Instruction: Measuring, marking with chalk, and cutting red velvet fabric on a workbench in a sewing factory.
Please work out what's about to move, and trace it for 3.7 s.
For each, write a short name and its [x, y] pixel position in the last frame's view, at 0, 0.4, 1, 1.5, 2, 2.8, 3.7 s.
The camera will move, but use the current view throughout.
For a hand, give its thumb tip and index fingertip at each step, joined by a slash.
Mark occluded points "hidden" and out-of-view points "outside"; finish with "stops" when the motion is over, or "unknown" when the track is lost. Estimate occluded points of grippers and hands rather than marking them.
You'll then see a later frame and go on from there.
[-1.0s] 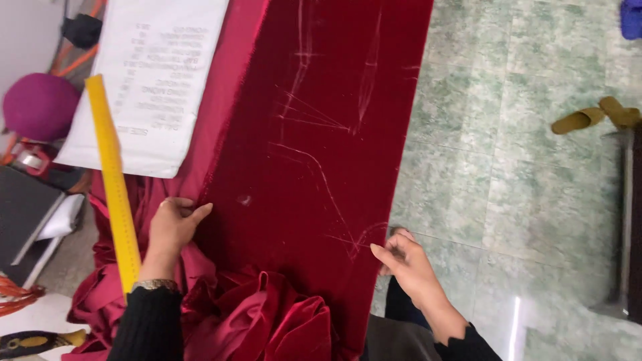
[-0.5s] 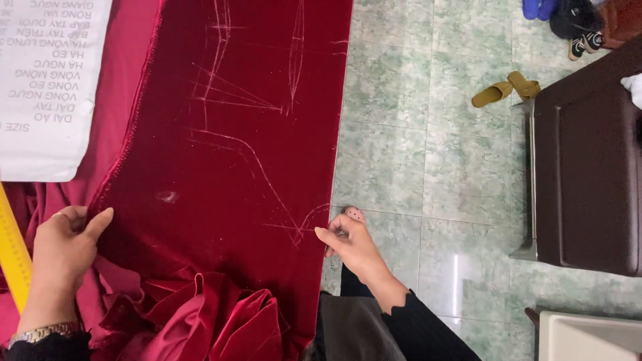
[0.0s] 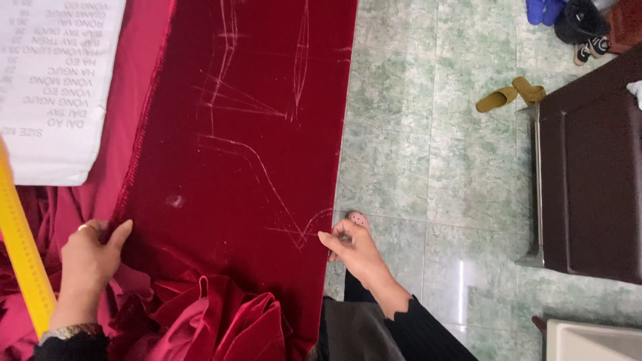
chalk-marked red velvet fabric: [251, 140] [252, 135] [247, 137] [254, 140] [254, 139] [263, 135] [252, 140]
left hand: [130, 225]/[108, 231] [187, 189]/[166, 163] [270, 167]/[255, 128] [181, 153]/[143, 127] [323, 206]/[325, 202] [330, 197]/[326, 200] [233, 196]/[225, 176]
right hand: [321, 234]/[334, 245] [319, 235]/[333, 246] [319, 234]/[333, 244] [319, 232]/[331, 242] [320, 232]/[335, 243] [320, 234]/[335, 239] [357, 214]/[351, 198]

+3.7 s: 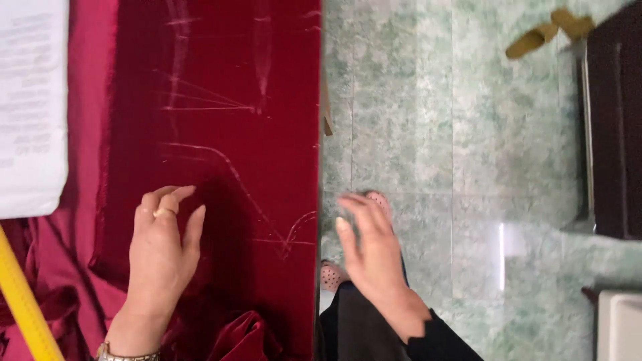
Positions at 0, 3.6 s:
left hand: [201, 212]/[190, 191] outside
right hand: [342, 221]/[338, 200] outside

